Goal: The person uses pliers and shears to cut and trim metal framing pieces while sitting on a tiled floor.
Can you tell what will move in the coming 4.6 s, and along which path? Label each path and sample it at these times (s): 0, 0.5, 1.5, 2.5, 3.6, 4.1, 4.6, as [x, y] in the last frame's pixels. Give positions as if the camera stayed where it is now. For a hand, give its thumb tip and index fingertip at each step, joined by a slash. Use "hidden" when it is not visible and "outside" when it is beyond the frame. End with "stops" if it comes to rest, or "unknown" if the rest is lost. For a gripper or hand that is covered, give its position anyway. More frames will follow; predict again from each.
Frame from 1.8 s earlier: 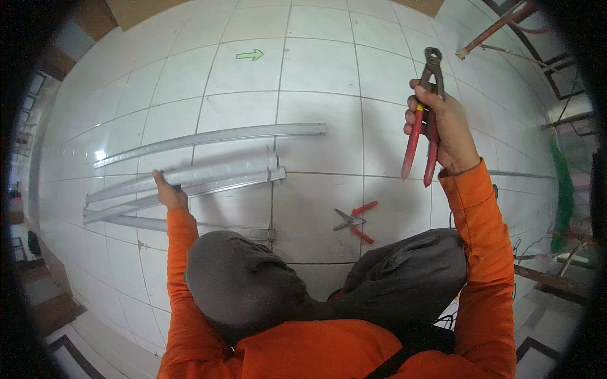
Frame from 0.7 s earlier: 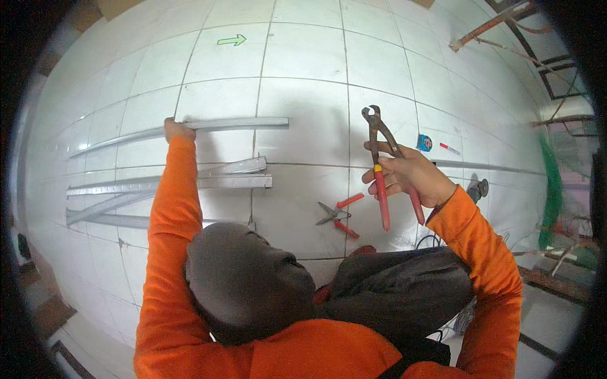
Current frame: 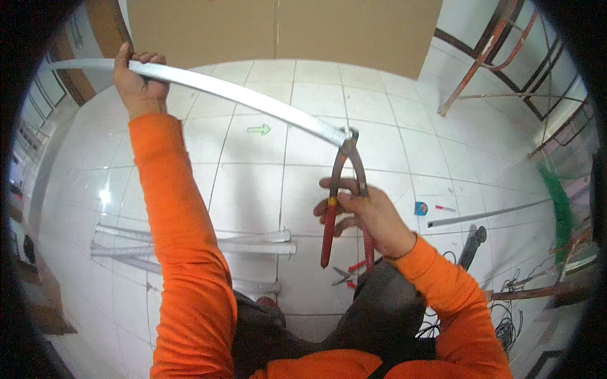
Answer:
red-handled end-cutting pliers: [348, 189] [350, 188] [377, 146] [344, 174] [366, 153] [371, 156] [365, 166]
silver metal framing channel: [166, 73] [159, 71] [344, 93] [180, 37] [207, 38] [205, 34] [186, 51]
left hand: [121, 45]/[126, 55] [123, 43]/[123, 55] outside outside [119, 50]/[123, 47] [118, 50]/[122, 50] [134, 46]/[140, 51]
right hand: [340, 191]/[324, 187] [341, 197]/[336, 192] [385, 156]/[383, 151] [340, 176]/[337, 178] [372, 166]/[339, 129] [385, 160]/[338, 132] [353, 183]/[330, 171]

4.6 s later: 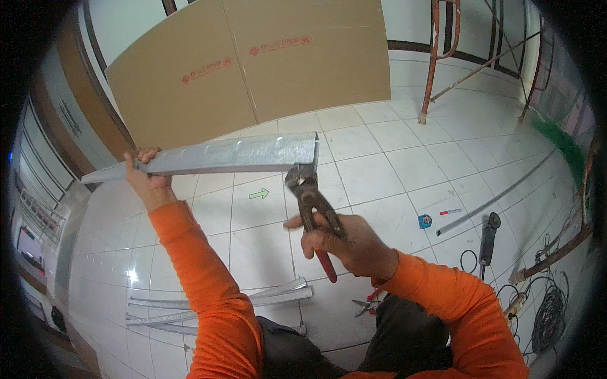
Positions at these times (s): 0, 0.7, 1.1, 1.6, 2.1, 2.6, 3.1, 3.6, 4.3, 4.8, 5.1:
red-handled end-cutting pliers: [318, 216] [323, 220] [333, 207] [315, 181] [308, 181] [304, 178] [309, 193] [321, 198] [302, 207] [300, 201] [308, 191]
silver metal framing channel: [166, 164] [173, 158] [169, 159] [174, 155] [172, 154] [172, 154] [166, 159] [159, 166] [160, 168] [159, 168] [161, 163]
left hand: [128, 152]/[135, 157] [133, 151]/[137, 159] [124, 157]/[130, 168] [123, 160]/[131, 168] [131, 160]/[136, 166] [136, 161]/[141, 170] [126, 166]/[131, 172] [117, 170]/[124, 176] [121, 173]/[128, 183] stops
right hand: [303, 235]/[296, 227] [335, 208]/[293, 212] [318, 190]/[297, 214] [295, 177]/[287, 193] [299, 177]/[280, 177] [296, 176]/[276, 171] [308, 183]/[281, 192] [302, 194]/[300, 219] [294, 197]/[276, 206] [283, 187]/[272, 205] [287, 176]/[294, 212]

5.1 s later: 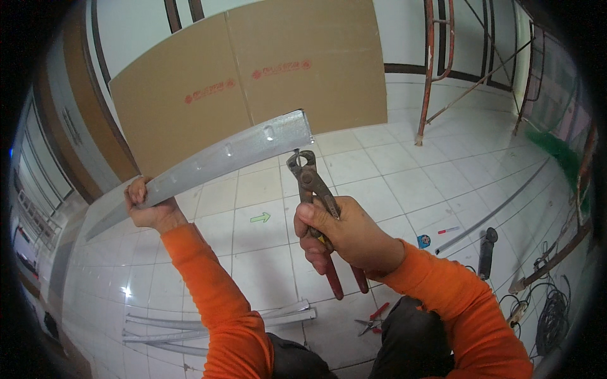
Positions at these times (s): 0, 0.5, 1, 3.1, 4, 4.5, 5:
red-handled end-cutting pliers: [321, 218] [307, 212] [296, 212] [323, 218] [350, 267] [333, 265] [368, 228]
silver metal framing channel: [168, 184] [172, 183] [182, 177] [179, 178] [199, 181] [200, 175] [193, 176]
left hand: [127, 193]/[133, 202] [129, 188]/[137, 197] [146, 178]/[149, 180] [143, 172]/[148, 179] [158, 173]/[164, 178] [160, 178]/[167, 176] [155, 171]/[162, 181]
right hand: [302, 204]/[307, 237] [289, 200]/[289, 226] [278, 197]/[274, 227] [304, 205]/[307, 220] [338, 254]/[334, 264] [323, 255]/[314, 255] [360, 224]/[338, 218]

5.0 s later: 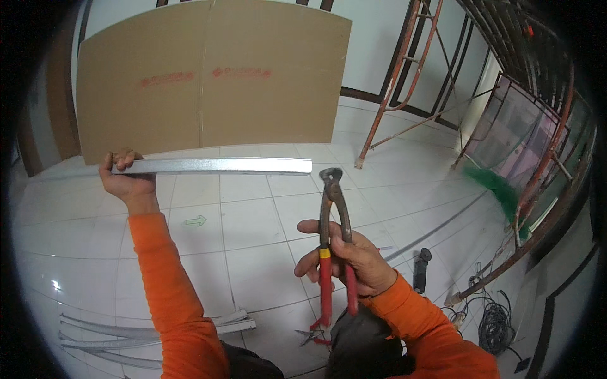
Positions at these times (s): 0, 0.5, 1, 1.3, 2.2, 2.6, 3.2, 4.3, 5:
red-handled end-cutting pliers: [336, 239] [321, 235] [330, 238] [327, 242] [262, 193] [263, 223] [267, 227] [333, 184] [299, 180]
silver metal framing channel: [147, 167] [145, 170] [142, 173] [131, 171] [136, 164] [116, 173] [108, 177] [153, 130] [160, 129]
left hand: [108, 153]/[113, 165] [99, 162]/[107, 167] [90, 169]/[100, 169] [95, 153]/[99, 160] [97, 163]/[102, 172] [73, 166]/[79, 178] [71, 168]/[73, 175] [144, 150]/[138, 138] [178, 133]/[180, 134]
right hand: [333, 235]/[303, 228] [340, 226]/[288, 224] [342, 226]/[289, 232] [333, 246]/[301, 257] [247, 199]/[236, 212] [253, 225]/[247, 241] [256, 235]/[253, 243] [316, 194]/[324, 177] [296, 209]/[300, 187]

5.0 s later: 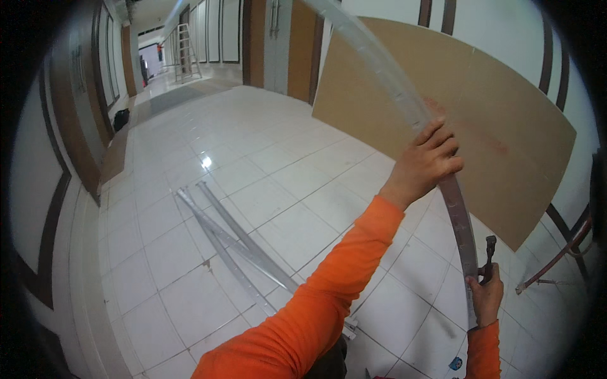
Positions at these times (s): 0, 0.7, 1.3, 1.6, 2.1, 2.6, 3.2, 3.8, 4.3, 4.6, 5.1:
red-handled end-cutting pliers: [489, 263] [508, 212] [457, 335] [466, 323] [477, 314] [482, 313] [482, 290] [475, 275] [458, 314] [461, 309] [483, 296]
silver metal framing channel: [432, 147] [469, 208] [381, 153] [367, 154] [380, 156] [385, 156] [387, 158] [389, 145] [376, 152] [375, 162] [372, 158]
left hand: [452, 164]/[455, 167] [480, 201]/[475, 203] [370, 112]/[365, 122] [350, 122]/[348, 134] [358, 122]/[357, 133] [364, 122]/[364, 131] [350, 116]/[354, 130] [357, 112]/[369, 121] [342, 129]/[362, 134] [348, 137]/[352, 143] [342, 124]/[346, 138]
right hand: [470, 283]/[486, 269] [520, 188]/[513, 190] [464, 325]/[441, 320] [474, 324]/[439, 304] [483, 319]/[445, 298] [494, 312]/[450, 302] [459, 287]/[446, 289] [464, 265]/[451, 268] [463, 306]/[441, 295] [472, 299]/[445, 289] [497, 285]/[455, 274]

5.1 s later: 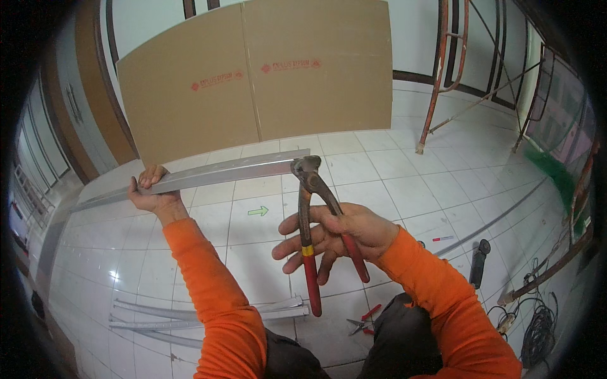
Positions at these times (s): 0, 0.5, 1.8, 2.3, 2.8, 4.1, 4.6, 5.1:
red-handled end-cutting pliers: [322, 227] [334, 233] [312, 216] [398, 316] [400, 289] hidden hidden hidden
red-handled metal shears: [364, 323] [364, 323] [364, 323] [364, 323] [364, 323] [451, 312] [387, 212] [292, 183]
silver metal framing channel: [171, 183] [172, 181] [167, 180] hidden hidden hidden [195, 169] [195, 170]
right hand: [324, 209]/[284, 227] [342, 215]/[297, 236] [308, 221]/[288, 221] [399, 320]/[400, 313] [380, 315]/[382, 292] [441, 317]/[450, 316] [384, 228]/[379, 221] [290, 220]/[281, 210]

